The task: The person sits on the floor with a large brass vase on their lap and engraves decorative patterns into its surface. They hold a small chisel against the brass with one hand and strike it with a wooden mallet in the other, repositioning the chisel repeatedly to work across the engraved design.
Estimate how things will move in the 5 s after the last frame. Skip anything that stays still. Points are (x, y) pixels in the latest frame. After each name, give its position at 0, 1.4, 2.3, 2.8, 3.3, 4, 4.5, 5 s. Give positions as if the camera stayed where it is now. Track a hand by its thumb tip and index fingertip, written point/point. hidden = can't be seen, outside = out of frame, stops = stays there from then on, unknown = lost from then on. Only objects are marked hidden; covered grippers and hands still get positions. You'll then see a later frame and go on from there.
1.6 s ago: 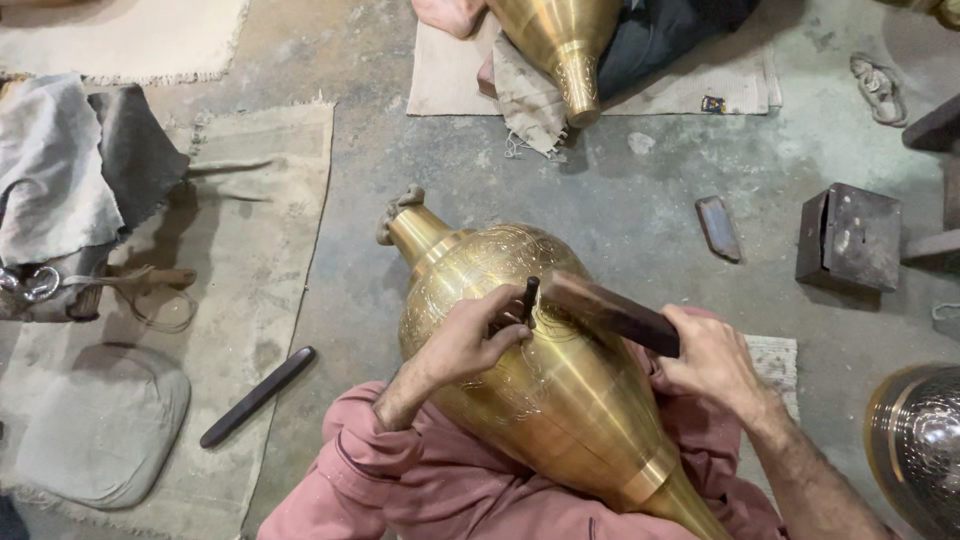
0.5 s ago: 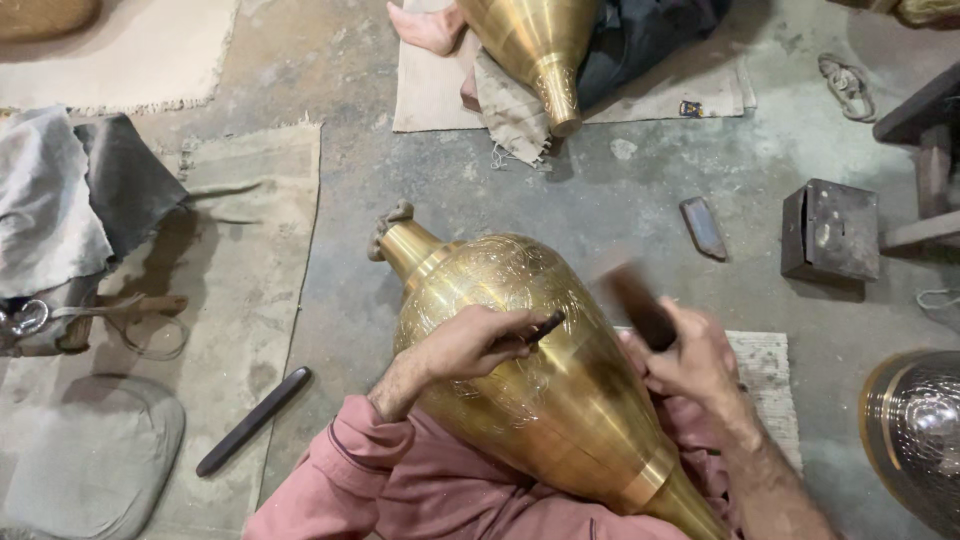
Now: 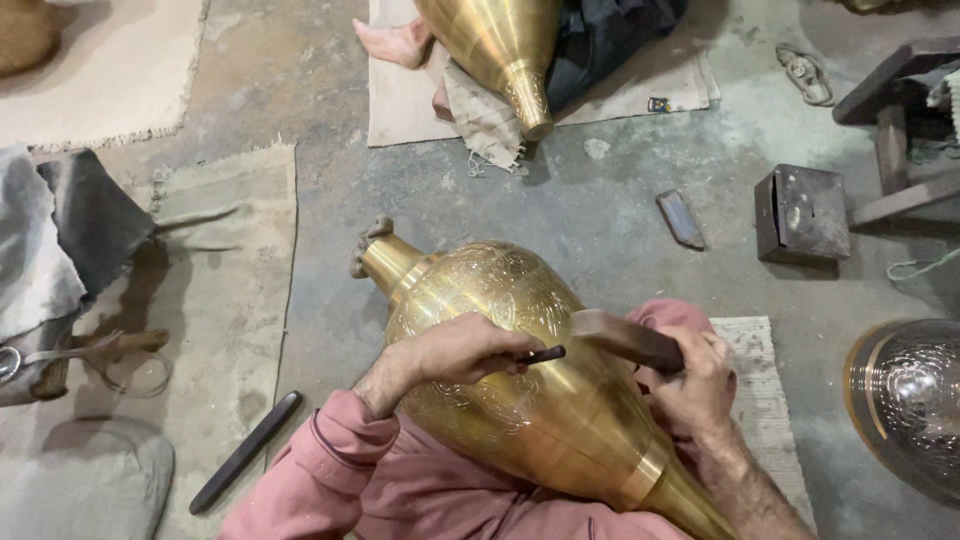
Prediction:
small dark metal chisel: (538, 357) (535, 341) (521, 340) (501, 340) (515, 346) (501, 319) (505, 324) (508, 321)
flat dark wooden mallet: (633, 342) (635, 333) (604, 313) (596, 282) (609, 322) (610, 334) (557, 276) (555, 280)
left hand: (515, 370)/(544, 352) (513, 360)/(545, 325) (507, 370)/(525, 334) (496, 369)/(502, 327) (503, 373)/(520, 341) (509, 351)/(502, 310) stops
right hand: (634, 355)/(654, 331) (640, 367)/(654, 347) (640, 323)/(636, 295) (628, 308)/(629, 278) (651, 331)/(648, 303) (652, 365)/(645, 334) (598, 279)/(593, 252) (591, 292)/(593, 268)

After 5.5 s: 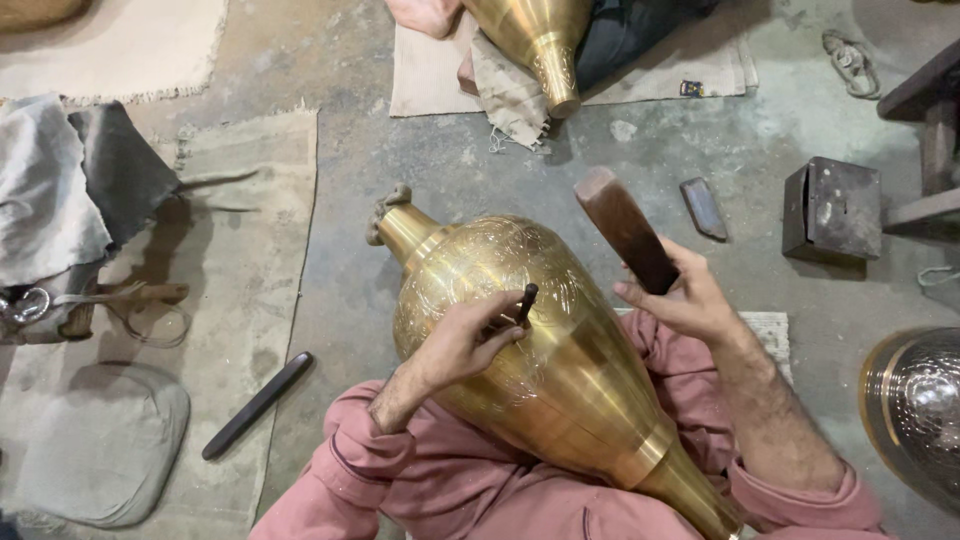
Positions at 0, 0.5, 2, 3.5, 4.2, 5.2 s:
small dark metal chisel: (526, 305) (534, 308) (551, 333) (552, 377) (507, 305) (506, 301)
flat dark wooden mallet: (631, 235) (635, 279) (718, 322) (690, 404) (664, 336) (563, 233)
left hand: (518, 335)/(528, 292) (525, 338)/(539, 300) (528, 352)/(560, 325) (523, 369)/(556, 369) (515, 332)/(507, 300) (513, 332)/(501, 290)
right hand: (618, 289)/(624, 254) (644, 299)/(651, 266) (654, 345)/(670, 333) (634, 373)/(642, 361) (640, 354)/(656, 333) (608, 259)/(612, 235)

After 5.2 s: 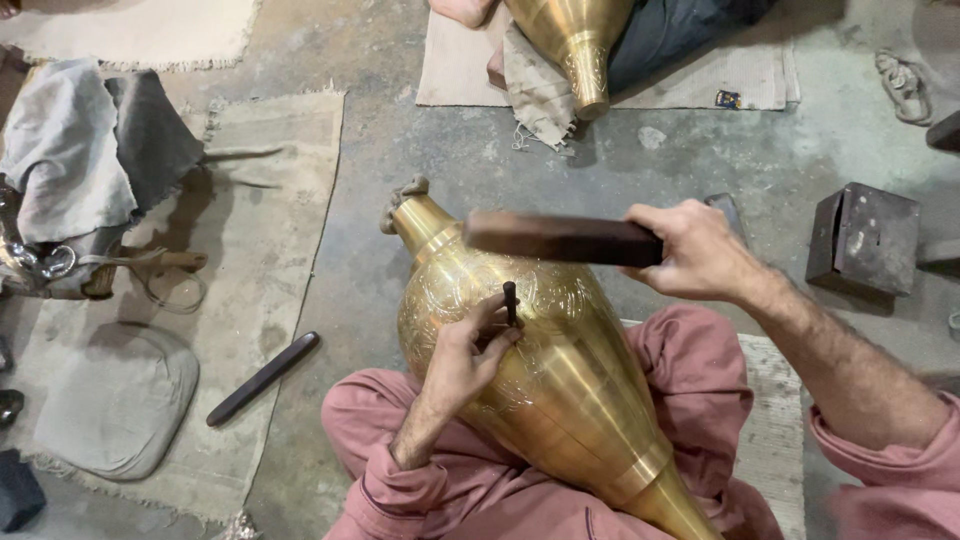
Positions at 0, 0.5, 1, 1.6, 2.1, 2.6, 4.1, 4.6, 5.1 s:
small dark metal chisel: (511, 303) (511, 315) (514, 308) (521, 313) (512, 311) (517, 313) (522, 318) (530, 321) (546, 333)
flat dark wooden mallet: (576, 240) (568, 271) (558, 250) (598, 236) (597, 287) (577, 213) (564, 277) (607, 287) (639, 315)
left hand: (515, 335)/(508, 292) (513, 337)/(508, 302) (515, 339)/(511, 304) (513, 342)/(517, 309) (516, 338)/(511, 297) (516, 346)/(511, 307) (516, 341)/(517, 301) (519, 351)/(532, 311) (527, 357)/(554, 325)
right hand: (619, 270)/(627, 246) (613, 277)/(610, 257) (605, 270)/(605, 244) (624, 288)/(625, 265) (650, 301)/(651, 275) (611, 273)/(615, 244) (599, 290)/(599, 260) (636, 306)/(636, 278) (653, 334)/(660, 311)

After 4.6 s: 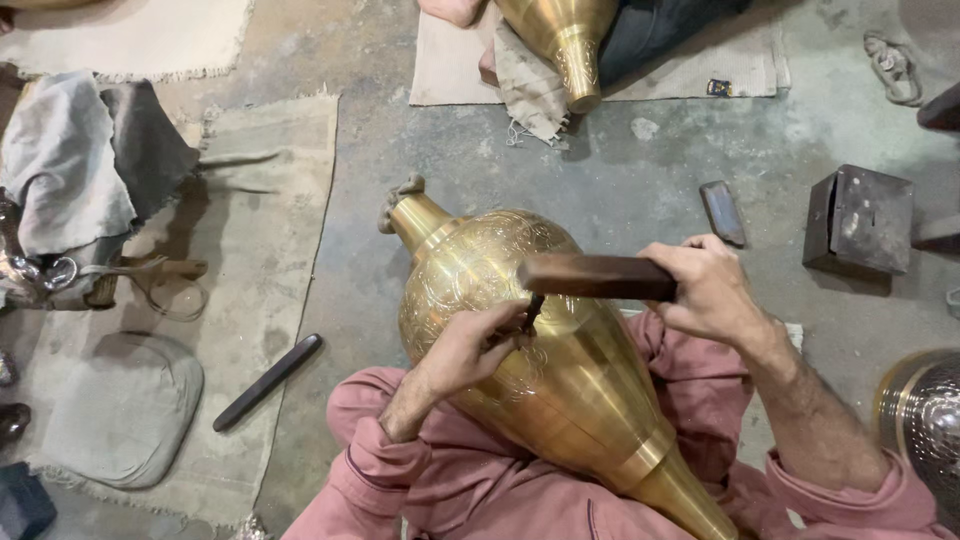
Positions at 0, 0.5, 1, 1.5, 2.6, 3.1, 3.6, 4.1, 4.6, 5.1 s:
small dark metal chisel: (531, 314) (546, 325) (559, 350) (564, 371) (518, 314) (482, 343) (489, 349) (479, 328) (513, 314) (534, 316)
flat dark wooden mallet: (606, 278) (639, 304) (668, 357) (707, 413) (610, 255) (540, 261) (472, 312) (462, 266) (561, 263) (597, 280)
left hand: (520, 344)/(533, 303) (529, 349)/(554, 316) (529, 355)/(571, 343) (529, 359)/(574, 363) (515, 344)/(519, 303) (500, 351)/(483, 338) (499, 353)/(475, 344) (502, 341)/(486, 327) (515, 338)/(510, 304) (520, 342)/(537, 307)
right hand: (635, 295)/(634, 267) (653, 322)/(659, 299) (655, 352)/(675, 337) (651, 375)/(675, 355) (652, 292)/(644, 269) (578, 247)/(567, 234) (496, 284)/(491, 269) (542, 247)/(525, 234) (618, 268)/(611, 247) (616, 305)/(622, 283)

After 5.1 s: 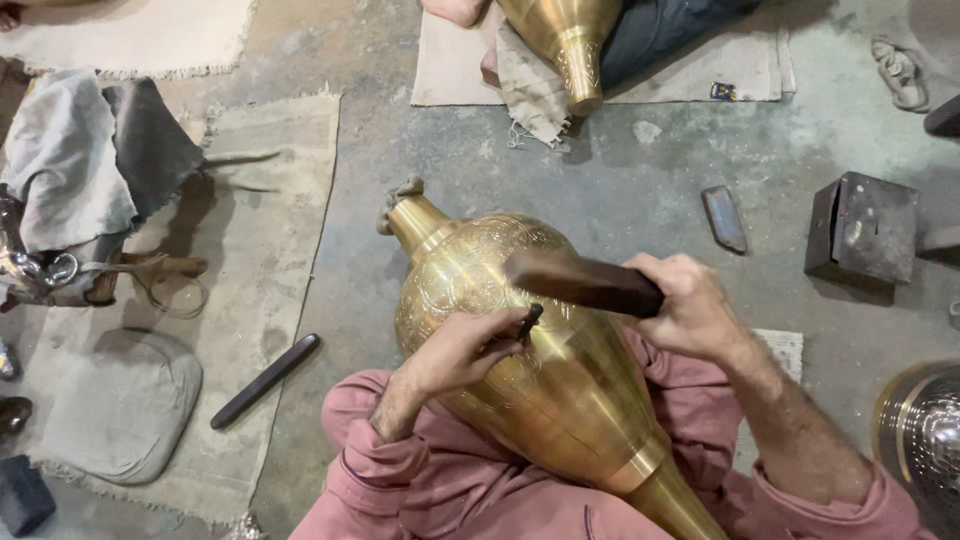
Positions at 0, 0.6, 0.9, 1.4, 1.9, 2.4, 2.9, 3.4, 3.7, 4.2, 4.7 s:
small dark metal chisel: (530, 321) (487, 316) (487, 316) (493, 318) (518, 317) (531, 323) (537, 321) (507, 330) (489, 333) (501, 334) (517, 331)
flat dark wooden mallet: (594, 285) (594, 317) (555, 246) (527, 254) (553, 244) (605, 258) (584, 266) (540, 286) (489, 282) (524, 290) (559, 274)
left hand: (515, 346)/(533, 311) (502, 342)/(492, 316) (501, 342)/(490, 310) (504, 345)/(496, 311) (520, 348)/(519, 309) (522, 350)/(533, 310) (518, 349)/(537, 308) (509, 352)/(501, 315) (508, 352)/(491, 323) (508, 352)/(496, 318) (518, 360)/(518, 327)
right hand: (613, 310)/(619, 288) (639, 336)/(633, 308) (600, 269)/(605, 244) (560, 281)/(562, 241) (576, 289)/(588, 251) (609, 310)/(611, 268) (608, 306)/(609, 280) (592, 287)/(577, 257) (564, 280)/(540, 256) (587, 287)/(555, 259) (601, 302)/(597, 273)

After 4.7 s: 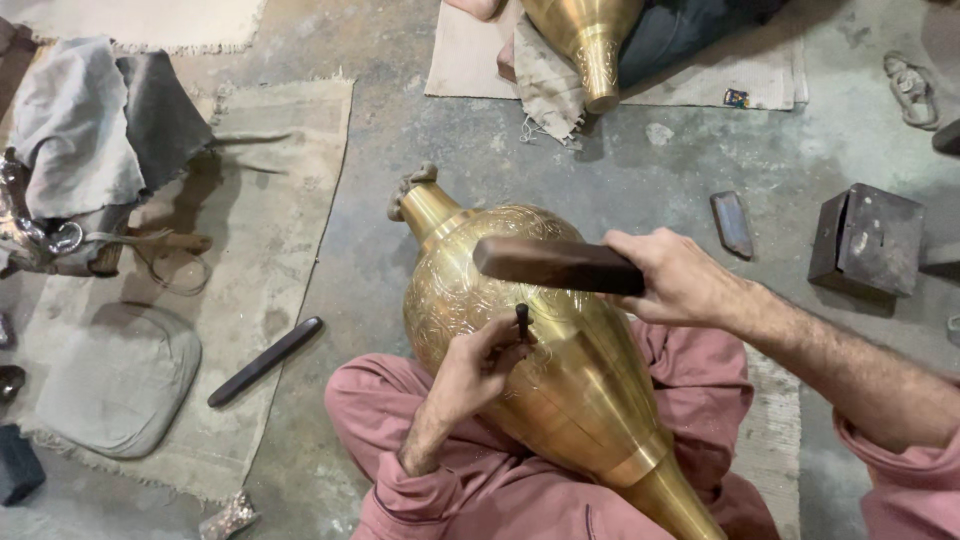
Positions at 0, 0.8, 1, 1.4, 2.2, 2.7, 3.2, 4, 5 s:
small dark metal chisel: (523, 322) (521, 303) (525, 310) (522, 307) (529, 311) (537, 320) (548, 328) (512, 308) (513, 308)
flat dark wooden mallet: (570, 267) (533, 252) (549, 268) (553, 225) (584, 233) (579, 283) (629, 301) (587, 258) (548, 220)
left hand: (523, 352)/(525, 319) (524, 334)/(517, 294) (529, 339)/(525, 309) (523, 335)/(521, 297) (526, 341)/(527, 302) (530, 343)/(537, 305) (533, 354)/(555, 320) (519, 338)/(509, 298) (518, 340)/(511, 304)
right hand: (611, 297)/(608, 268) (573, 271)/(572, 241) (581, 273)/(573, 247) (584, 269)/(587, 235) (603, 276)/(607, 247) (619, 292)/(618, 265) (629, 323)/(635, 282) (616, 285)/(618, 260) (588, 269)/(590, 240)

